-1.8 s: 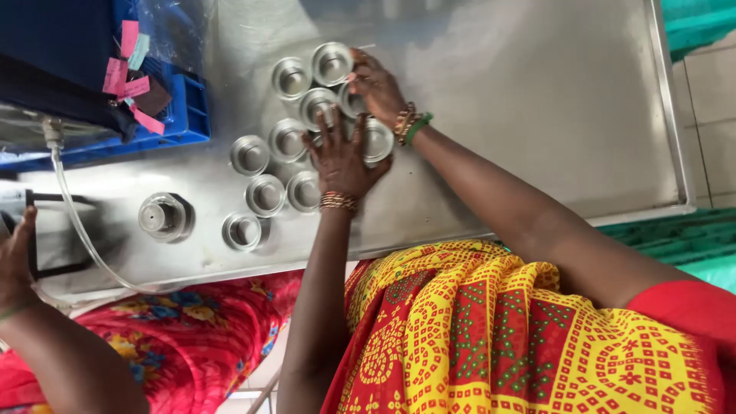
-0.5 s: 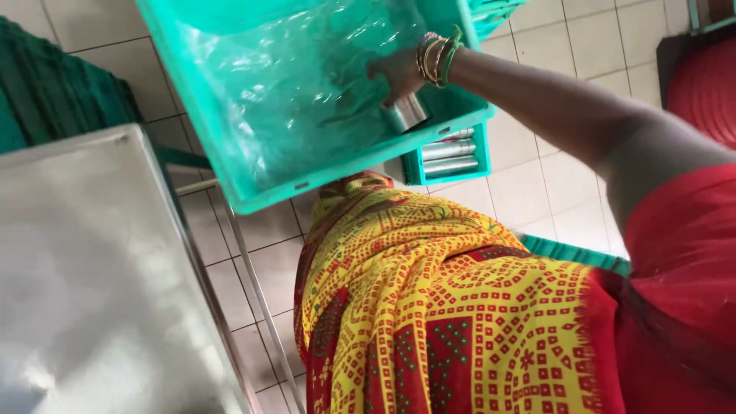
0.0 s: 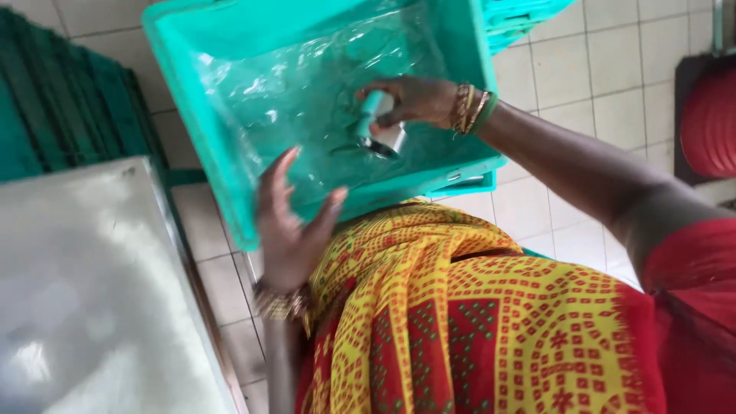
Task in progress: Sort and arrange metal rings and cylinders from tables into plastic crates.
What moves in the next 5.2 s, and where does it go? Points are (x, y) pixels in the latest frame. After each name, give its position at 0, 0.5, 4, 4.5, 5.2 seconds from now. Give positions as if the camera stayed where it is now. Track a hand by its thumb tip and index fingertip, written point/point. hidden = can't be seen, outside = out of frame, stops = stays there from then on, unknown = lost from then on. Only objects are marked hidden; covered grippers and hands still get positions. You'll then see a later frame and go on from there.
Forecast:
hollow steel cylinder: (377, 113) (131, 279) hidden hidden hidden
hollow steel cylinder: (385, 140) (121, 357) hidden hidden hidden
left hand: (342, 191)/(290, 146) (157, 339)/(76, 351) unknown
right hand: (374, 141)/(357, 107) (112, 271)/(98, 251) unknown

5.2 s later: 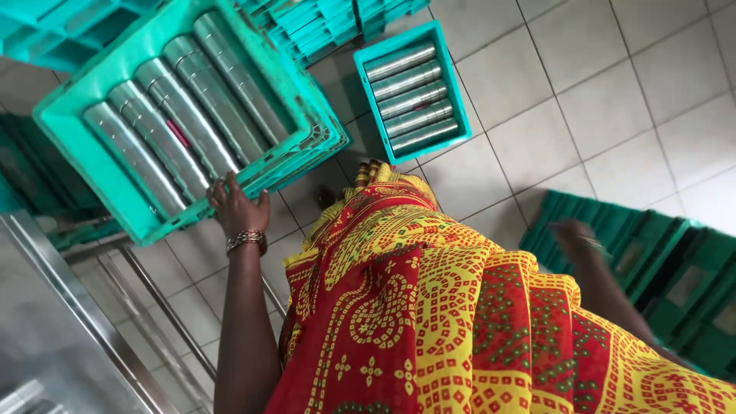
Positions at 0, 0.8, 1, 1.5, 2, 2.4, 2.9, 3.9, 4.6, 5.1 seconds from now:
turquoise crate of metal rings: (412, 93) (412, 93) (412, 93) (412, 93) (417, 93) (423, 140) (434, 140) (277, 22) (163, 51) hidden
left hand: (266, 194)/(229, 171) (238, 170)/(225, 162) (286, 142)/(275, 144) (404, 128)/(396, 120) (407, 25)/(405, 18) (381, 73)/(378, 71) (314, 85)/(302, 93) (165, 91)/(163, 101) outside (360, 26)/(356, 16)
right hand: (547, 230)/(552, 234) (431, 159)/(439, 155) (424, 159)/(427, 162) (428, 148)/(424, 157) (430, 147)/(430, 150) (468, 175)/(463, 181) (549, 189)/(554, 194) outside outside (389, 107)/(383, 99)

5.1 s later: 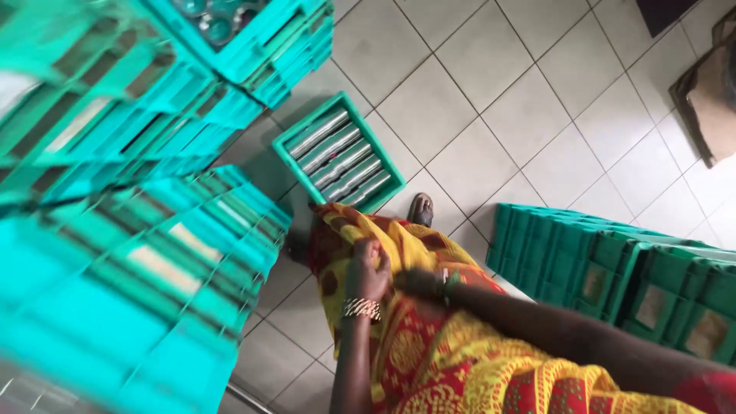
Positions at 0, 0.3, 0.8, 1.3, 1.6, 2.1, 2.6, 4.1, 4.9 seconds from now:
green crate of metal rings: (338, 159) (338, 159) (398, 135) (392, 156) (401, 179) (383, 118) (246, 71) (8, 155) outside
left hand: (387, 263)/(377, 250) (395, 246)/(386, 240) (358, 151)/(343, 141) (339, 132)/(335, 129) (328, 185)/(321, 186) (301, 186)/(297, 184) (77, 215)/(83, 234) (10, 303)/(10, 314) outside
right hand: (388, 237)/(380, 232) (421, 288)/(423, 285) (425, 196)/(424, 203) (435, 218)/(435, 217) (469, 190)/(468, 196) (500, 87)/(499, 77) outside outside outside

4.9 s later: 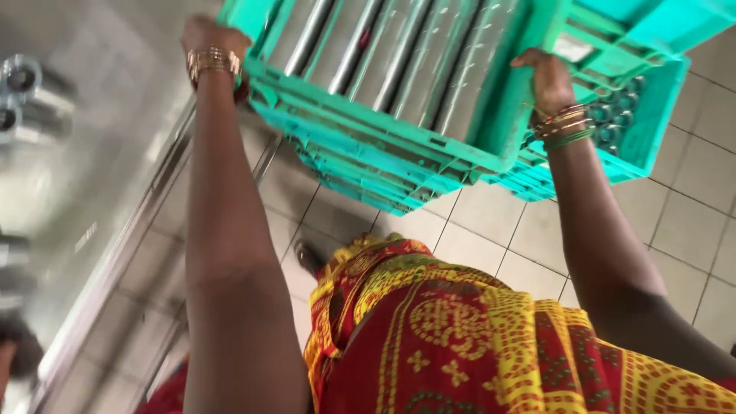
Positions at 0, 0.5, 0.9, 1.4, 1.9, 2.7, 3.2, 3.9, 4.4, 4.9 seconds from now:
green crate of metal rings: (391, 52) (389, 35) (397, 47) (419, 135) stops
steel ring: hidden hidden hidden (436, 8) (305, 49) (123, 107) (173, 166) (138, 238) stops
steel ring: hidden hidden hidden hidden hidden hidden hidden (135, 152) (89, 142) (89, 142)
steel ring: hidden hidden hidden hidden hidden hidden hidden (102, 186) (113, 204) hidden
left hand: (248, 41)/(227, 43) (242, 34)/(232, 43) (260, 53)/(252, 58) (244, 33)/(218, 2) (451, 12)/outside (103, 110)/(87, 110) (135, 161)/(125, 160) (144, 198)/(92, 165) (120, 194)/(80, 164) unknown
right hand: (531, 60)/(517, 65) (512, 52)/(559, 20) (462, 18)/outside (447, 31)/outside (460, 11)/outside (423, 78)/(427, 42) unknown

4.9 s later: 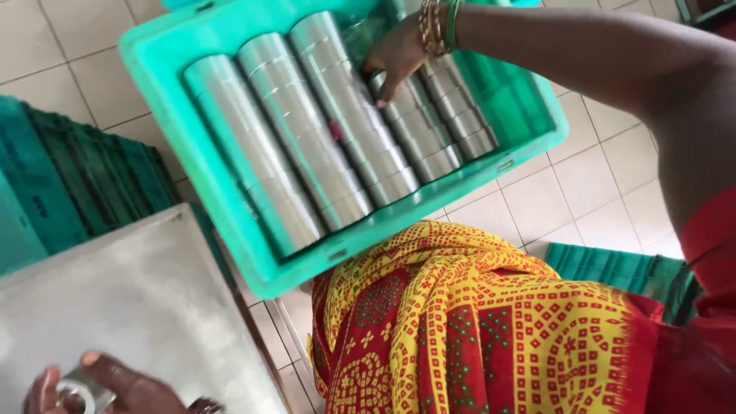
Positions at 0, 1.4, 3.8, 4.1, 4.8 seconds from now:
steel ring: hidden hidden hidden (392, 79) (438, 25)
right hand: (385, 110)/(372, 77) (212, 276)/(193, 222) (466, 104)/(412, 76) (425, 103)/(400, 92) (449, 28)/(428, 22)

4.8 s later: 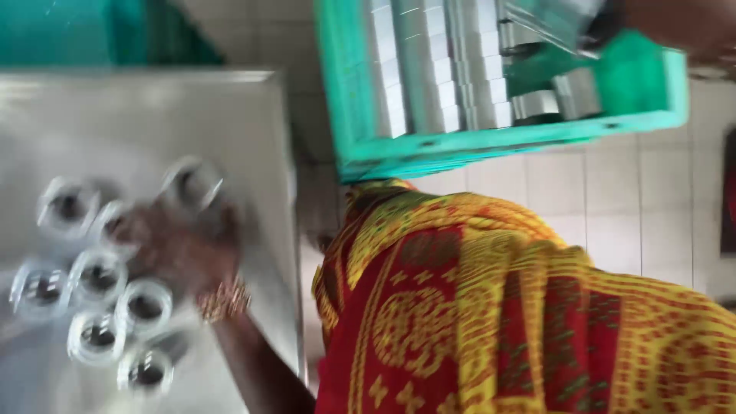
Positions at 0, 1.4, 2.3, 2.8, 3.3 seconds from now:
steel ring: (558, 21) (258, 177) (200, 234) stops
steel ring: hidden (185, 244) hidden hidden (167, 310)
short stack of steel rings: hidden hidden hidden (532, 39) (410, 133)
left hand: (224, 209)/(146, 213) (232, 237)/(206, 233) unknown
right hand: (576, 21)/(556, 8) (245, 181)/(239, 160) unknown

